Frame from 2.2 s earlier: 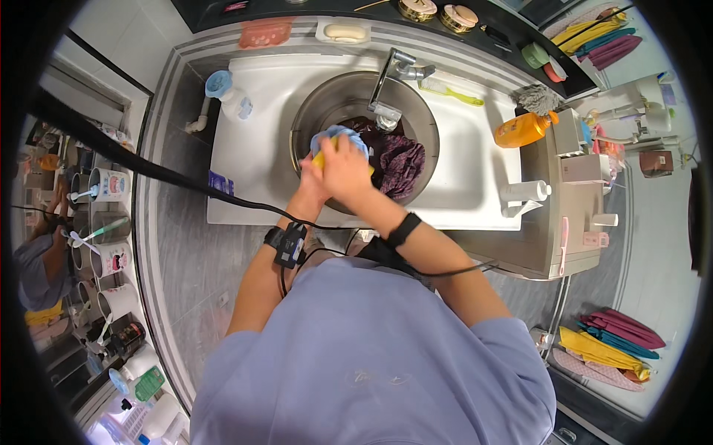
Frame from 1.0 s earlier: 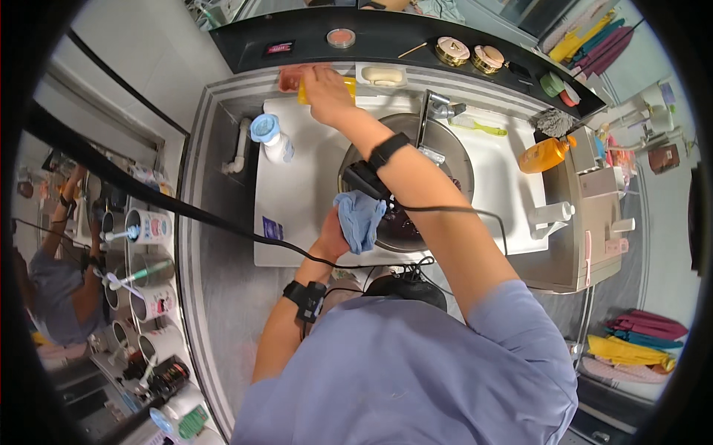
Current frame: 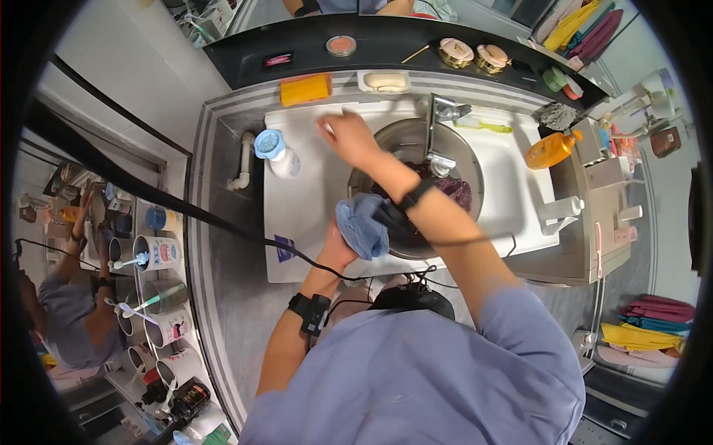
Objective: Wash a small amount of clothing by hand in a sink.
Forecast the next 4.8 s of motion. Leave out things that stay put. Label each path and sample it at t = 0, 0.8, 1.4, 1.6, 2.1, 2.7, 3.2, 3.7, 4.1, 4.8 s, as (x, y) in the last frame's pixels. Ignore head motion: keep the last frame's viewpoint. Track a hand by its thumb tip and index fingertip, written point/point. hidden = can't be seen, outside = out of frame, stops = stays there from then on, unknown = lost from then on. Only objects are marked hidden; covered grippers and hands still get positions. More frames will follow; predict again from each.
light blue garment: (363, 225) (438, 214) (416, 227) (404, 216) (402, 221) (402, 223) (406, 216) (405, 208) (404, 219) (400, 221)
left hand: (347, 204)/(368, 196) (403, 200)/(425, 206) (409, 202)/(423, 206) (398, 205)/(409, 206) (394, 203)/(404, 205) (394, 200)/(405, 202) (393, 193)/(398, 189) (393, 199)/(401, 197) (394, 196)/(402, 199) (386, 196)/(398, 198)
right hand: (322, 129)/(323, 121) (460, 203)/(460, 200) (411, 203)/(418, 202) (396, 233)/(399, 227) (398, 205)/(399, 192) (403, 205)/(405, 197) (421, 192)/(404, 202) (388, 224)/(402, 222) (410, 190)/(415, 192) (404, 189)/(410, 195)

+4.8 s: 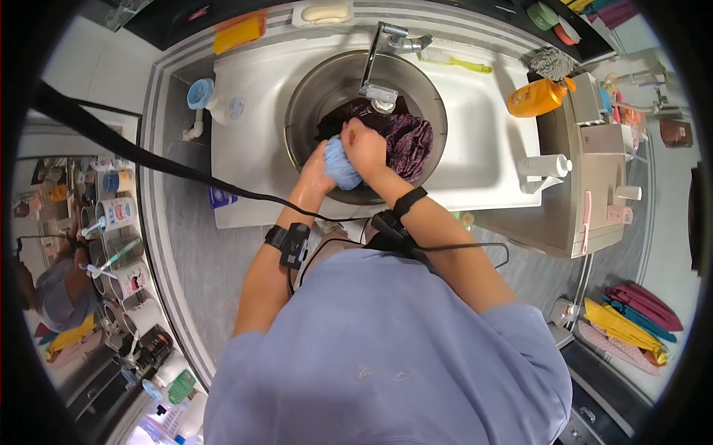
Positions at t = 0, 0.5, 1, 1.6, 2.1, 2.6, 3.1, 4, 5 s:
light blue garment: (341, 164) (349, 164) (352, 166) (350, 162) (349, 159) (348, 157) (347, 155) (349, 145) (350, 162)
left hand: (327, 137)/(341, 138) (344, 136)/(361, 135) (343, 137)/(362, 135) (335, 139)/(349, 133) (333, 133)/(350, 133) (322, 127)/(345, 127) (340, 122)/(360, 124) (339, 121)/(358, 121) unknown
right hand: (340, 128)/(348, 134) (342, 119)/(348, 127) (339, 133)/(343, 136) (321, 143)/(326, 143) (310, 156)/(316, 153) (313, 150)/(318, 151) (349, 115)/(357, 120) (305, 161)/(308, 153) (338, 130)/(344, 131)

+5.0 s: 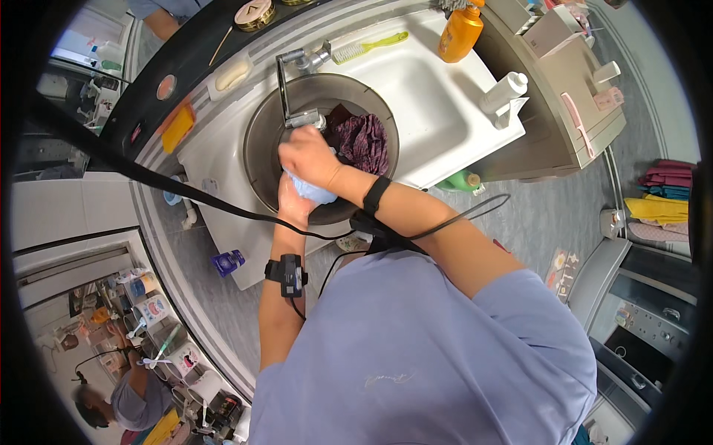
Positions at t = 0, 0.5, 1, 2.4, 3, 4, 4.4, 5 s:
light blue garment: (311, 186) (332, 177) (326, 178) (314, 189) (308, 168) (321, 177) (319, 184) (313, 179)
right hand: (287, 164)/(292, 163) (285, 189)/(291, 184) (282, 203)/(287, 198) (296, 145)/(312, 145) (319, 153)/(328, 140) (285, 190)/(292, 182) (284, 205)/(290, 202) (284, 210)/(287, 207)

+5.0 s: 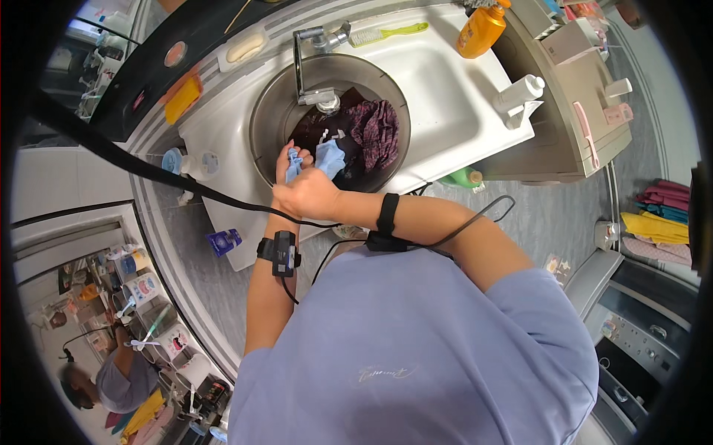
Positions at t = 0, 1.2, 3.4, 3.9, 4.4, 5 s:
light blue garment: (320, 161) (332, 169) (333, 156) (342, 151) (327, 172) (314, 179)
left hand: (287, 146)/(294, 151) (297, 161)/(305, 161) (325, 160)/(327, 150) (321, 145)/(325, 142) (312, 134)/(323, 133) (303, 145)/(316, 139)
right hand: (288, 191)/(292, 189) (295, 180)/(302, 179) (299, 191)/(302, 188) (301, 174)/(310, 175) (302, 134)/(313, 138) (296, 149)/(302, 149)

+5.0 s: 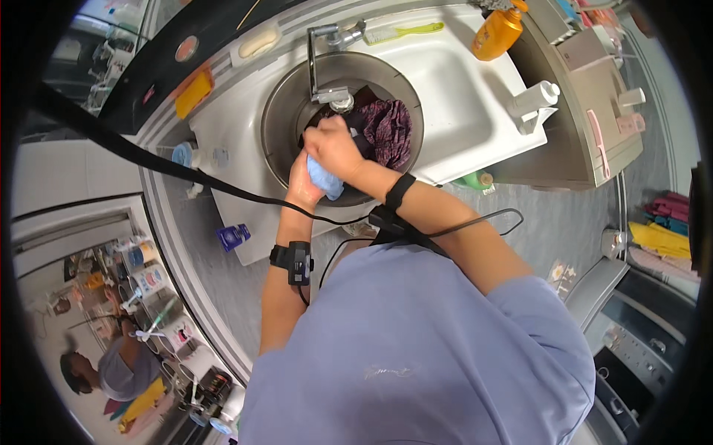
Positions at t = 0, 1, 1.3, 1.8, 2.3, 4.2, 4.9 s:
light blue garment: (324, 177) (355, 178) (349, 159) (337, 159) (329, 164) (334, 171) (351, 166)
left hand: (314, 142)/(328, 137) (321, 136)/(340, 131) (314, 130)/(337, 126) (312, 151)/(331, 133) (305, 166)/(322, 149) (316, 146)/(328, 136) (332, 148)/(345, 142)
right hand: (308, 147)/(314, 147) (315, 153)/(319, 150) (337, 129)/(342, 131) (366, 129)/(338, 149) (313, 205)/(300, 189) (305, 152)/(307, 148) (329, 137)/(335, 136)

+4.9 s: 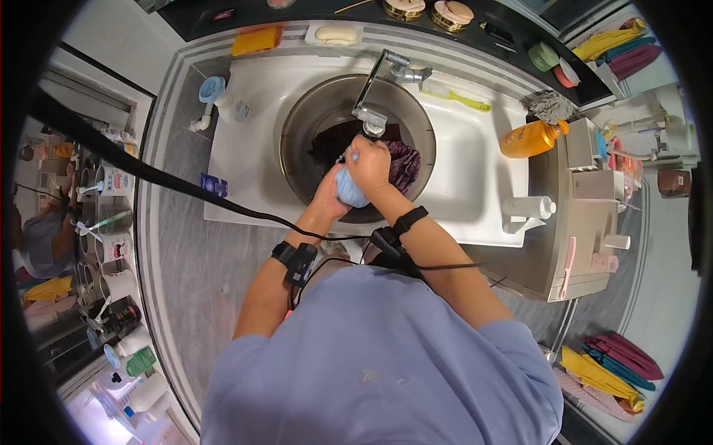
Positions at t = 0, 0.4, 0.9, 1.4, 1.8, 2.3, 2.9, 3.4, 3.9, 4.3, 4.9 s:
light blue garment: (351, 186) (348, 198) (334, 190) (351, 171) (343, 171) (335, 178) (342, 174) (345, 188) (348, 191) (337, 184) (343, 193)
left hand: (343, 162)/(356, 162) (341, 174)/(354, 172) (346, 176)/(352, 168) (356, 176)/(353, 160) (340, 172)/(350, 163) (323, 158)/(335, 156) (312, 166)/(325, 160) (338, 170)/(348, 166) (341, 170)/(352, 165) (334, 169)/(345, 169) (352, 191)/(353, 174)
right hand: (347, 151)/(354, 153) (339, 171)/(346, 171) (327, 183)/(331, 181) (324, 207)/(314, 180) (326, 178)/(332, 178) (342, 156)/(351, 156) (344, 178)/(357, 157) (334, 158)/(341, 156) (340, 159)/(347, 155) (323, 192)/(335, 193) (336, 188)/(341, 187)

